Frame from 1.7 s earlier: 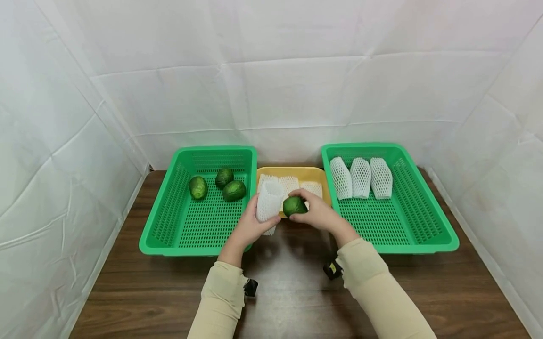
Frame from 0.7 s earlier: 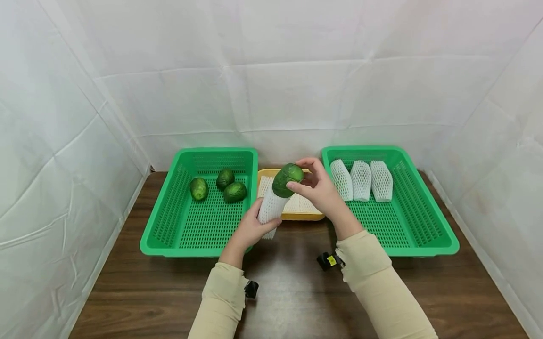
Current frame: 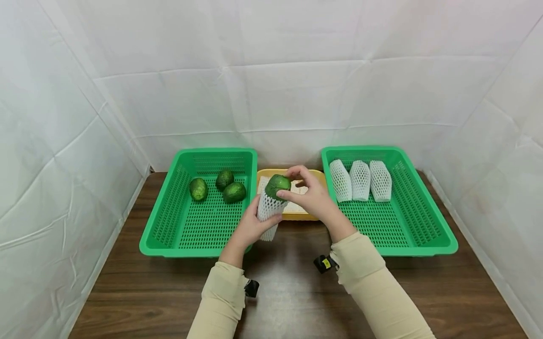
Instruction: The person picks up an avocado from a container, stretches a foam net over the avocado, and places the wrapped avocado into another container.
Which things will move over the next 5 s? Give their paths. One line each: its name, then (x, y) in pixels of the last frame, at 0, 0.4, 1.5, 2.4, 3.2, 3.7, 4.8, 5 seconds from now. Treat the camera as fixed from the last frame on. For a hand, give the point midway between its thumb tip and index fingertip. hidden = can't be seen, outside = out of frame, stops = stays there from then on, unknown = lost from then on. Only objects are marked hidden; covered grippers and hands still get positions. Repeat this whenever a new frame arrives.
green avocado: (277, 189) (273, 193) (272, 204) (271, 209) (323, 175) (357, 186) (346, 202) (345, 202)
white foam net: (270, 209) (269, 210) (273, 211) (271, 207) (320, 174) (355, 185) (343, 201) (342, 202)
left hand: (279, 203) (278, 198) (281, 193) (269, 186) (254, 194) (249, 199) stops
right hand: (283, 184) (280, 186) (282, 191) (280, 192) (323, 169) (360, 178) (348, 200) (349, 195)

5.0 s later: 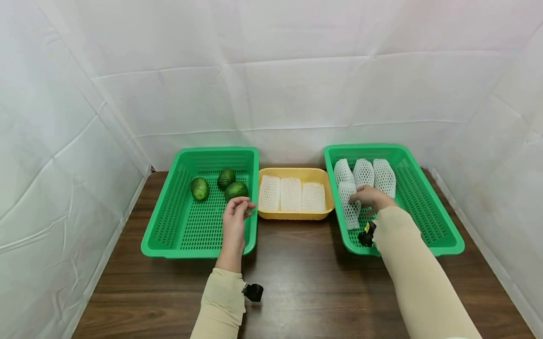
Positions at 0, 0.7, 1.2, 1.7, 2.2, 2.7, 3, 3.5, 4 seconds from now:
white foam net: (349, 204) (352, 188) stops
green avocado: (236, 191) (236, 191) (236, 191) (236, 191) (240, 191) (240, 198) (239, 206) (238, 195) (248, 169)
left hand: (251, 199) (251, 199) (251, 198) (236, 154) (243, 190) (245, 194) (244, 202) (243, 192) (253, 170)
right hand: (353, 195) (357, 173) (338, 190) stops

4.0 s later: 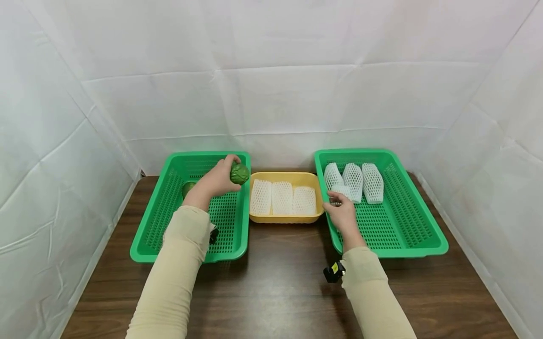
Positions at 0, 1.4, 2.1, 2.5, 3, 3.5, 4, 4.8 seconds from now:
green avocado: (239, 173) (269, 190) (278, 198) (283, 207) (289, 216) (294, 222) (293, 225) (295, 241)
left hand: (245, 174) (275, 188) (285, 194) (289, 203) (294, 213) (299, 219) (296, 223) (299, 238)

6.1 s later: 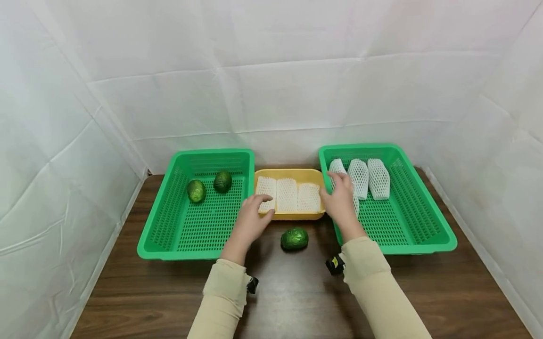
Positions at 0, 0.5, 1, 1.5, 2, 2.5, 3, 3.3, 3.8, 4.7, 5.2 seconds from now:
green avocado: (294, 239) (294, 239) (294, 239) (294, 239) (294, 239) (294, 239) (294, 239) (294, 239) (293, 238) (290, 236) (304, 192)
white foam net: (309, 197) (304, 193) (303, 189) (280, 193) (279, 203) (280, 198) (278, 200) stops
left hand: (278, 203) (274, 207) (273, 206) (271, 198) (275, 201) (265, 197) (279, 200) (280, 203) stops

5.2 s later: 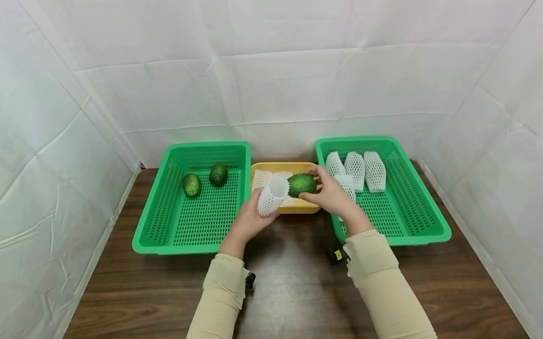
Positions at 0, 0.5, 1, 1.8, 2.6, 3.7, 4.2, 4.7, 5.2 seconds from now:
green avocado: (301, 186) (293, 170) (287, 178) (274, 188) (269, 193) (268, 194) (265, 197) stops
white foam net: (272, 197) (272, 197) (271, 199) (268, 200) (266, 202) (267, 201) (264, 201) stops
left hand: (277, 200) (277, 199) (277, 200) (276, 198) (275, 197) (274, 193) stops
right hand: (303, 184) (303, 165) (292, 173) (278, 186) (274, 190) (275, 184) (272, 187) (268, 197) (270, 195)

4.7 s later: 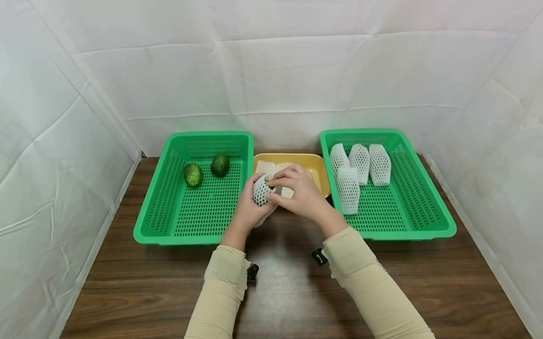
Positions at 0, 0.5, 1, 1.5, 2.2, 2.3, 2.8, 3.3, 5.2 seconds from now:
green avocado: (265, 192) (266, 193) (278, 191) (276, 189) (276, 184) (280, 181) (340, 154) (372, 174) (367, 188)
white foam net: (264, 195) (265, 197) (277, 193) (275, 191) (276, 185) (279, 182) (339, 154) (373, 178) (367, 190)
right hand: (271, 190) (274, 188) (283, 173) (288, 167) (283, 178) (288, 175) (343, 151) (378, 173) unknown

